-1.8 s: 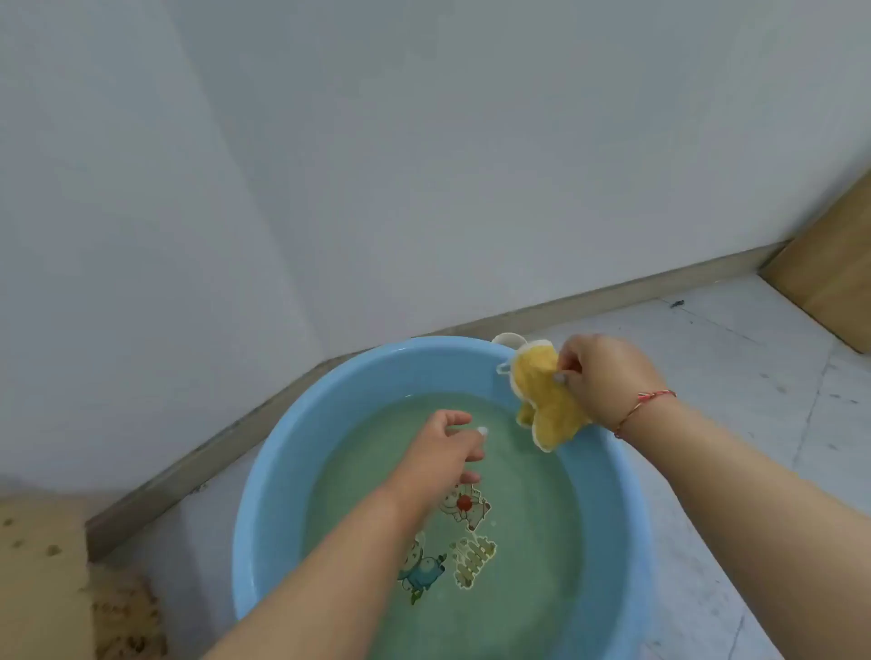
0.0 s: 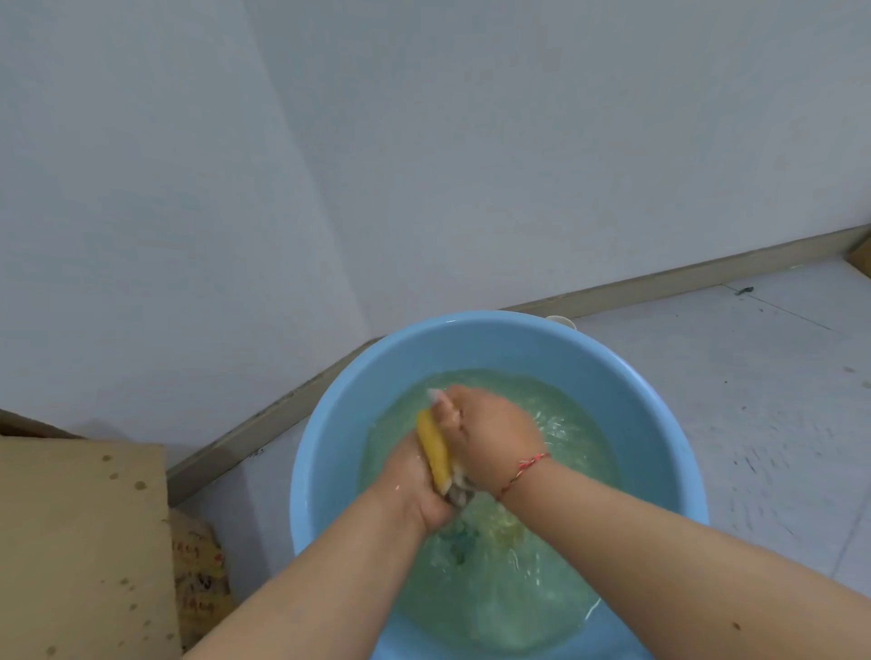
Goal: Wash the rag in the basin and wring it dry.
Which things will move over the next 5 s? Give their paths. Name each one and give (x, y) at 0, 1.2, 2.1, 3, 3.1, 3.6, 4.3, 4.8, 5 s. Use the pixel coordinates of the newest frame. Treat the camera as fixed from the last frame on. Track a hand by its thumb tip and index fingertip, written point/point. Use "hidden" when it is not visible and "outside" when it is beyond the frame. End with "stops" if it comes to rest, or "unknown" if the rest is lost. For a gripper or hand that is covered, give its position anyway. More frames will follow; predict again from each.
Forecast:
yellow rag with white trim: (437, 450) (470, 446) (461, 412) (452, 445) (448, 453) (453, 435) (453, 434) (460, 417) (455, 430)
right hand: (429, 391)/(448, 422) (498, 402)/(518, 436) (465, 409)/(461, 401) (471, 468)/(476, 452) (478, 454)/(461, 426) (457, 482)/(444, 488) (436, 459)/(461, 447) (431, 436)/(439, 447) (446, 473)/(458, 468)

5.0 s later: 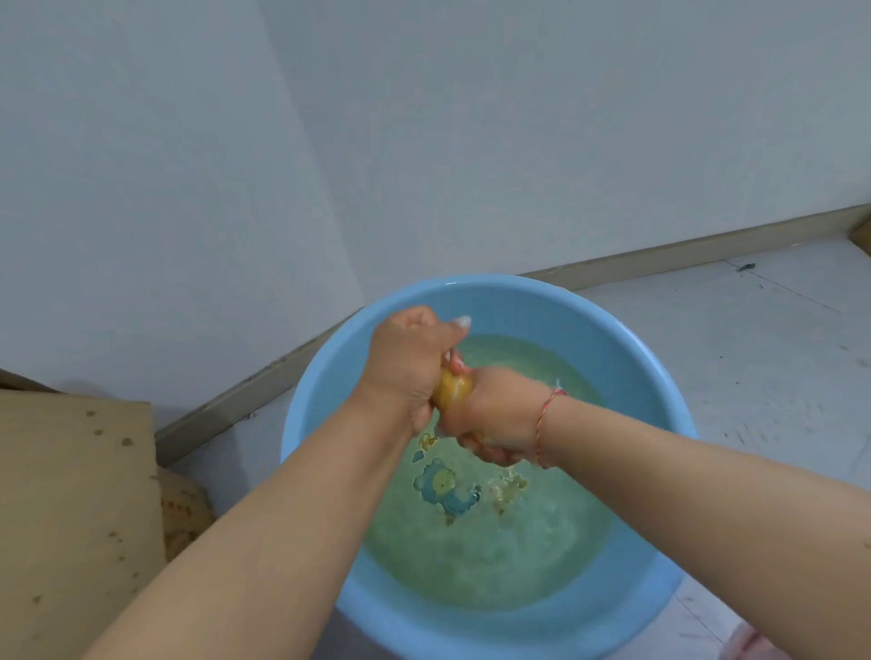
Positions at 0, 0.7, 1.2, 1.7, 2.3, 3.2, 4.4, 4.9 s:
yellow rag with white trim: (452, 389) (453, 427) (448, 362) (478, 325) (459, 324) (575, 111) hidden hidden
left hand: (466, 325)/(434, 346) (440, 391)/(436, 383) (443, 325)/(442, 347) (431, 295)/(444, 311) (410, 310)/(430, 309) (561, 165)/(560, 113) unknown
right hand: (441, 433)/(453, 428) (445, 438)/(456, 417) (446, 381)/(456, 342) (496, 289)/(498, 299) (518, 340)/(463, 304) outside/(586, 31) unknown

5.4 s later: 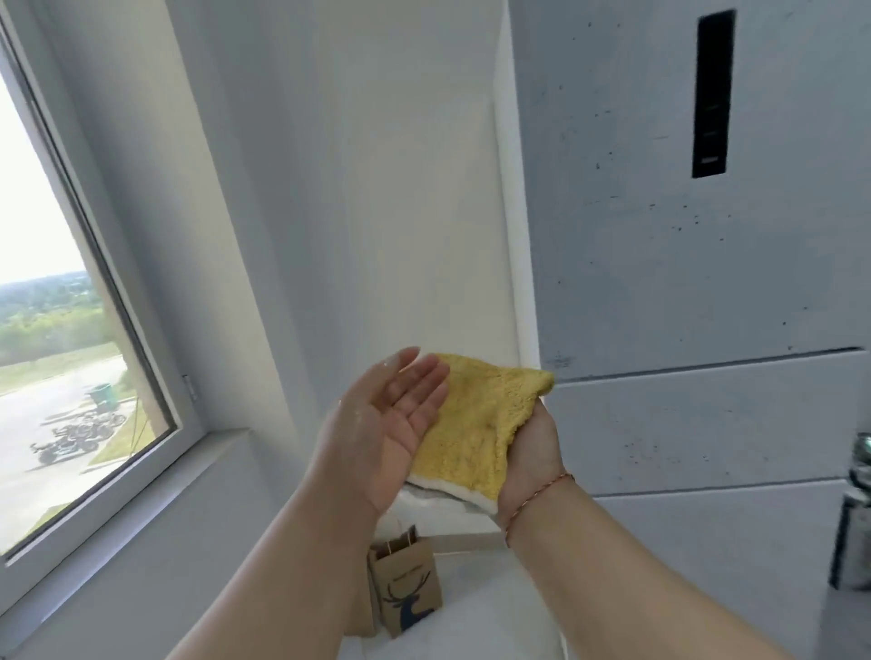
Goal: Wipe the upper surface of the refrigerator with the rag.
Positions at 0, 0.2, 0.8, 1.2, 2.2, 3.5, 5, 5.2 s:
yellow rag with white trim: (476, 426) (583, 354) (814, 164) outside outside outside outside outside
left hand: (404, 365)/(424, 358) (489, 298)/(505, 291) (568, 225)/(582, 219) (565, 145)/(575, 137) (527, 61)/(540, 63) (495, 75)/(508, 81) (629, 28)/(637, 42) (602, 25)/(610, 26)
right hand: (497, 370)/(453, 366) (634, 307)/(608, 307) (856, 139)/(839, 142) outside outside (517, 31)/outside outside outside

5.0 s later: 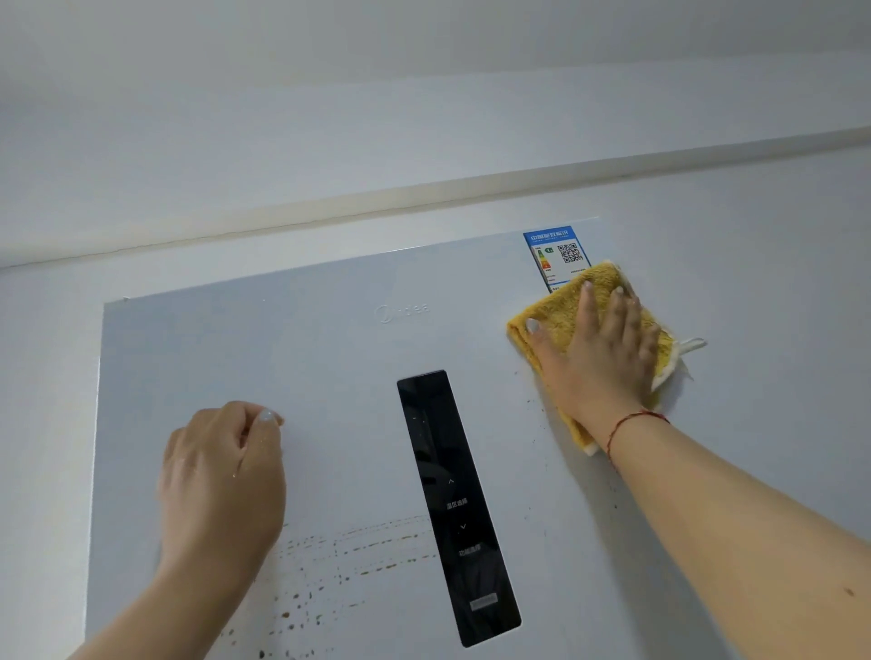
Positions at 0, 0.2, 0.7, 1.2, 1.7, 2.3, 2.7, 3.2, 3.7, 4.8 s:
yellow rag with white trim: (588, 343) (469, 347) (248, 455) (503, 387) (570, 499) (260, 526) (189, 609) (498, 548) (668, 605) outside
left hand: (260, 415)/(287, 430) (205, 415)/(236, 410) (96, 436)/(129, 411) (159, 436)/(203, 427) (112, 466)/(159, 455) (46, 518)/(108, 493) (41, 530)/(81, 503) (232, 508)/(258, 467) (222, 523)/(254, 494) outside/(140, 642)
right hand: (534, 321)/(596, 280) (395, 357)/(466, 286) (182, 533)/(174, 435) (468, 433)/(459, 359) (515, 483)/(582, 429) (157, 588)/(209, 475) outside/(80, 626) (468, 598)/(443, 521) (612, 589)/(656, 519) outside

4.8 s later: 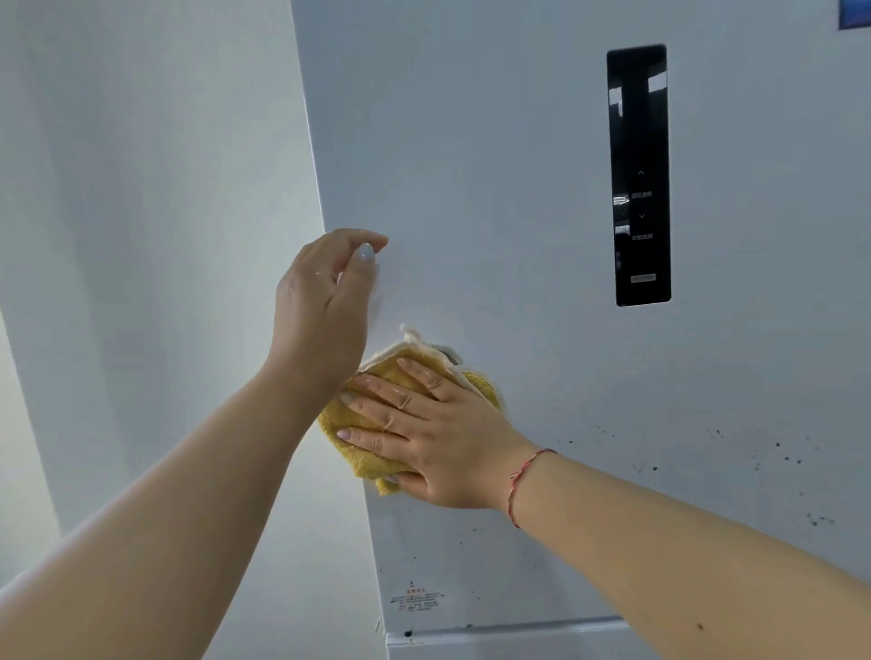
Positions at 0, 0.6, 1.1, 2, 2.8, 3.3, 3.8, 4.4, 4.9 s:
yellow rag with white trim: (406, 408) (691, 351) (598, 388) (543, 456) outside (819, 433) (637, 540) outside outside
left hand: (357, 251)/(384, 240) (416, 281)/(444, 281) (360, 302)/(394, 302) (464, 308)/(491, 303) (551, 321)/(578, 325) (536, 343)/(560, 354) (503, 439)/(515, 450) (471, 552)/(458, 563) (408, 553)/(378, 604)
right hand: (389, 458)/(351, 412) (628, 384)/(641, 314) (535, 389)/(593, 339) (523, 492)/(494, 447) (842, 377)/(870, 328) (833, 414)/(864, 399) (679, 432)/(606, 455) (479, 510)/(402, 573) outside/(412, 653)

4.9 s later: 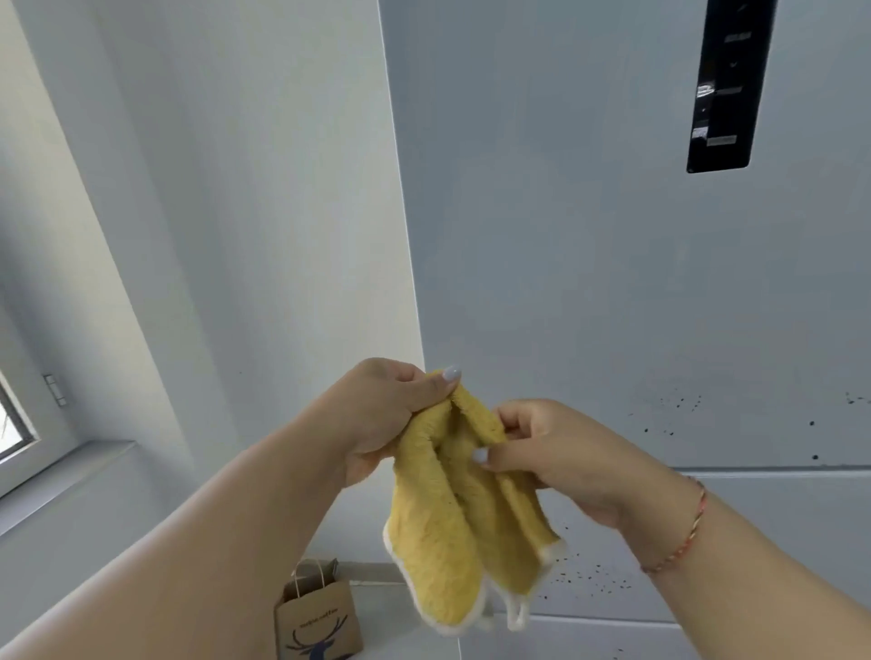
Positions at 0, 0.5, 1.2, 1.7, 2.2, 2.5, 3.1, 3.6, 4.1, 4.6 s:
yellow rag with white trim: (463, 506) (425, 466) (494, 421) (620, 416) outside outside (812, 386) (557, 375) (459, 428) (605, 429)
left hand: (468, 374)/(442, 411) (459, 361)/(433, 380) (466, 374)/(469, 311) (598, 321)/(589, 345) (727, 309)/(740, 307) (724, 297)/(740, 299) (592, 298)/(613, 301) (453, 308)/(475, 323) (443, 338)/(463, 354) (559, 351)/(556, 346)
right hand: (464, 466)/(467, 451) (517, 377)/(525, 406) (548, 390)/(589, 324) (661, 430)/(632, 377) outside outside (765, 399)/(807, 365) (526, 408)/(530, 365) (462, 455)/(432, 439) (607, 444)/(578, 424)

